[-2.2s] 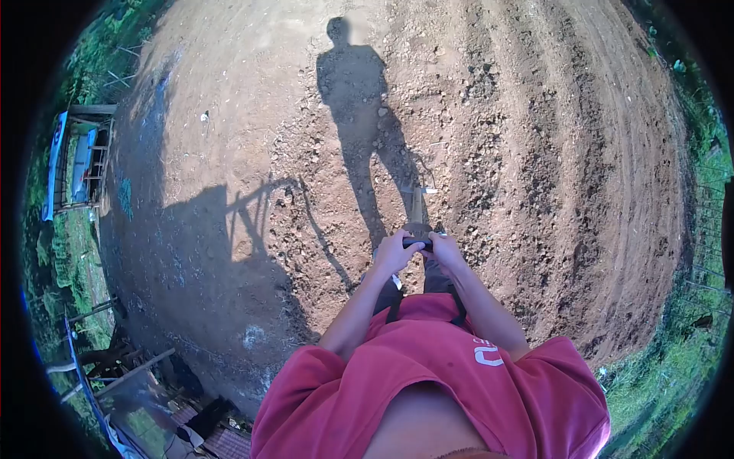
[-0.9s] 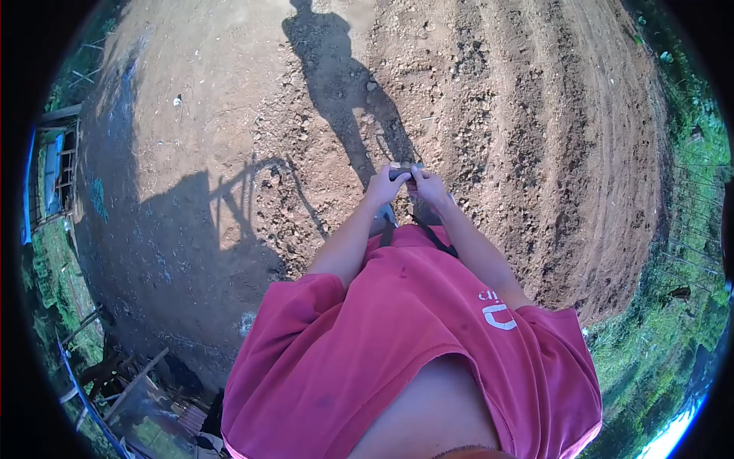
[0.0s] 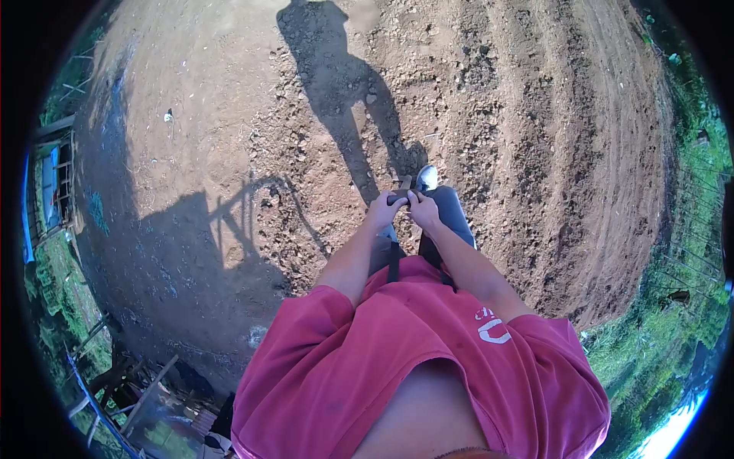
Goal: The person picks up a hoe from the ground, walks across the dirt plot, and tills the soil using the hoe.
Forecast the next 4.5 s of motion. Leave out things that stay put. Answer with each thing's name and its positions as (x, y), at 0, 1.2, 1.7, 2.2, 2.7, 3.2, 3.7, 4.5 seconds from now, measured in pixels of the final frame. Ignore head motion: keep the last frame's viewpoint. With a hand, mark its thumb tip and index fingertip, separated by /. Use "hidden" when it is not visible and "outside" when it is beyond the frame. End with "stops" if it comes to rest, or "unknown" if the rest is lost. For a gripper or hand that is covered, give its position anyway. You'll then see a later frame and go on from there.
garden fork with D-handle: (404, 189) (425, 231) (415, 240) (421, 251) (437, 314) (425, 318) (404, 293) (398, 272)
left hand: (404, 201)/(394, 198) (427, 258)/(418, 252) (410, 305)/(410, 291) (425, 308)/(418, 299) (449, 345)/(435, 335) (435, 332)/(425, 323) (413, 308)/(407, 299) (407, 285)/(397, 277)
right hand: (409, 193)/(410, 200) (432, 250)/(427, 250) (423, 287)/(419, 292) (430, 294)/(425, 298) (452, 323)/(448, 327) (440, 319)/(435, 323) (416, 296)/(415, 299) (411, 269)/(415, 266)

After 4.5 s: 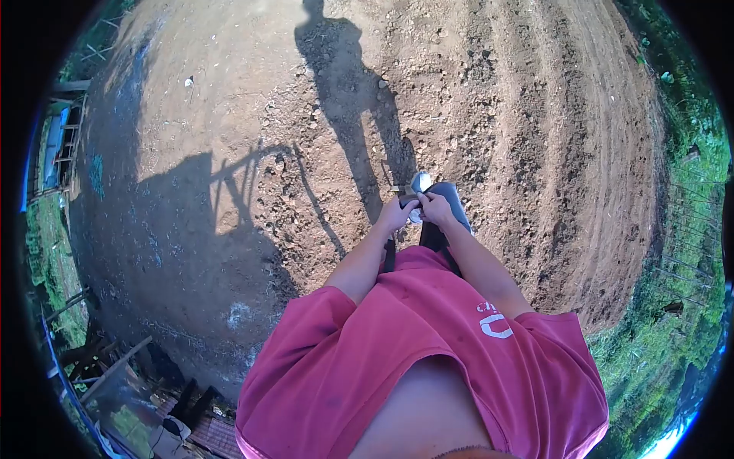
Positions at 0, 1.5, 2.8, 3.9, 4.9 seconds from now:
garden fork with D-handle: (406, 196) (425, 224) (430, 313) (423, 294) (408, 258)
left hand: (416, 202)/(405, 201) (428, 244)/(423, 239) (439, 347)/(424, 340) (430, 310)/(420, 300) (410, 277)/(403, 273)
right hand: (419, 194)/(421, 198) (432, 230)/(429, 236) (441, 331)/(435, 336) (437, 297)/(433, 302) (420, 263)/(420, 266)

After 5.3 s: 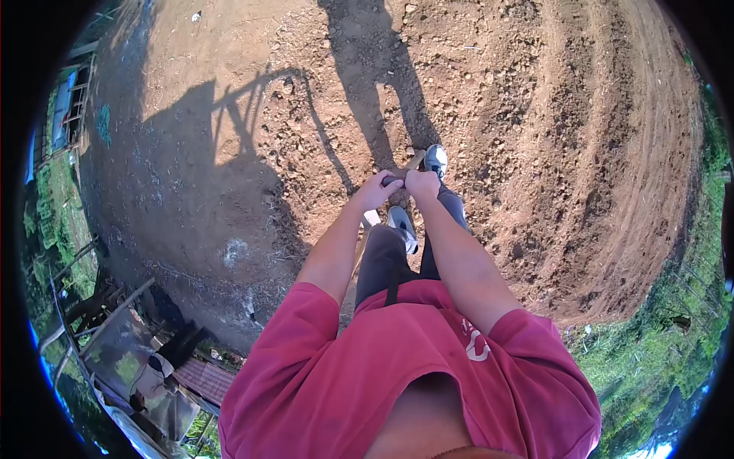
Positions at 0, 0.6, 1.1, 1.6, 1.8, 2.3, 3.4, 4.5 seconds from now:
garden fork with D-handle: (409, 166) (411, 176) (430, 204) (428, 219) (428, 217) (429, 288) (402, 350) (401, 300)
left hand: (400, 185)/(396, 184) (404, 195)/(396, 190) (435, 238)/(426, 231) (427, 289)/(421, 280) (426, 293)/(420, 283) (439, 332)/(423, 323) (414, 370)/(405, 356) (400, 330)/(401, 314)
right hand: (413, 178)/(414, 185) (420, 186)/(420, 191) (445, 222)/(443, 224) (434, 275)/(431, 278) (432, 275)/(430, 276) (446, 313)/(440, 316) (427, 352)/(422, 359) (414, 300)/(413, 302)

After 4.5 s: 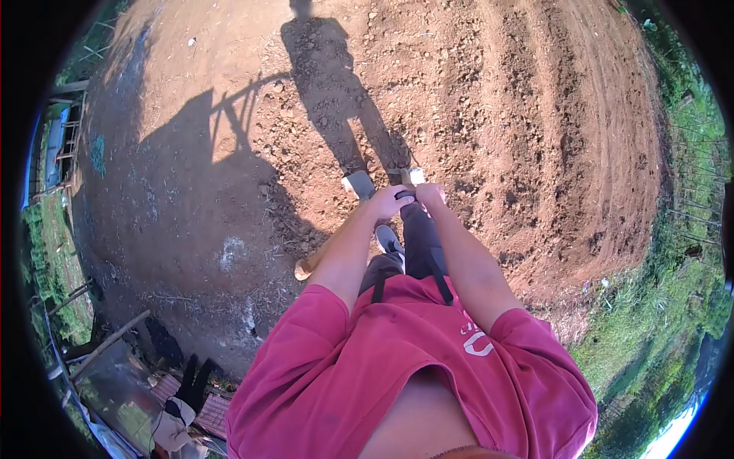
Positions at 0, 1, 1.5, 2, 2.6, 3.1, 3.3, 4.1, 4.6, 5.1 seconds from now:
garden fork with D-handle: (407, 184) (404, 156) (403, 174) (413, 225) (409, 249) (421, 312) (424, 309) (388, 348) (387, 327) (372, 320)
left hand: (413, 201)/(411, 192) (405, 180)/(403, 175) (409, 194)/(408, 186) (418, 275)/(414, 266) (417, 307)/(409, 302) (431, 340)/(420, 334) (438, 332)/(425, 324) (403, 372)/(392, 360) (391, 344)/(384, 334) (378, 335)/(370, 325)
right hand: (420, 192)/(420, 199) (416, 169)/(420, 178) (413, 183)/(417, 187) (425, 257)/(426, 260) (419, 294)/(420, 295) (434, 321)/(430, 329) (440, 313)/(437, 322) (413, 345)/(409, 353) (404, 323)/(403, 324) (384, 324)/(390, 320)

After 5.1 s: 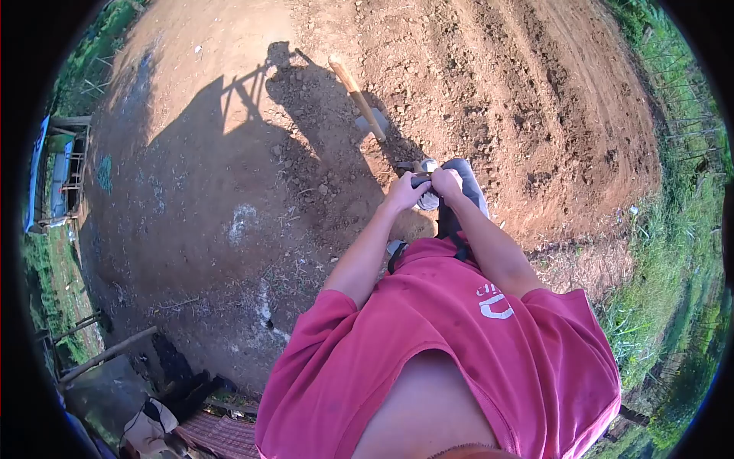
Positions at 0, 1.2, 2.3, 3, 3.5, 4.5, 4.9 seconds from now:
garden fork with D-handle: (417, 174) (417, 153) (443, 202) (474, 209) (474, 208) (452, 167) (487, 120)
left hand: (429, 185)/(416, 184) (423, 158)/(416, 155) (473, 240)/(458, 237) (501, 234)/(489, 226) (504, 236)/(496, 226) (442, 205)/(434, 196) (427, 190)/(422, 185)
right hand: (433, 177)/(438, 180) (424, 161)/(432, 160) (477, 225)/(473, 241) (507, 233)/(505, 215) (510, 232)/(514, 219) (475, 165)/(481, 156) (524, 72)/(530, 68)

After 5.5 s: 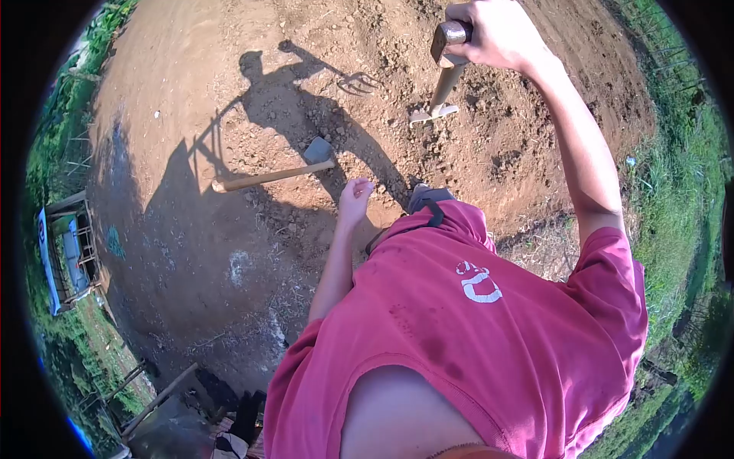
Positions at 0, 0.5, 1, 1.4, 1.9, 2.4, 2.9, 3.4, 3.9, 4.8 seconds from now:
garden fork with D-handle: (445, 85) (469, 86) (465, 80) (446, 113) (450, 115) (450, 115) (450, 115) (450, 115) (450, 115) hidden
hoe with wooden handle: (280, 174) (280, 174) (280, 174) (280, 174) (280, 174) (280, 174) (269, 168) (263, 144) (261, 73) outside
left hand: (370, 186)/(367, 183) (360, 189)/(356, 188) (358, 173)/(355, 173) (364, 165)/(361, 165) (376, 144)/(371, 144) (330, 150)/(319, 151) (229, 174)/(224, 175) (208, 114)/(208, 124) outside/(224, 2) outside
right hand: (451, 40)/(469, 31) (481, 33)/(486, 22) (488, 32)/(487, 28) (464, 96)/(467, 96) (461, 103)/(453, 75) (344, 163)/(345, 154) (282, 180)/(292, 175) (304, 127)/(315, 128) (326, 30)/(336, 43) outside

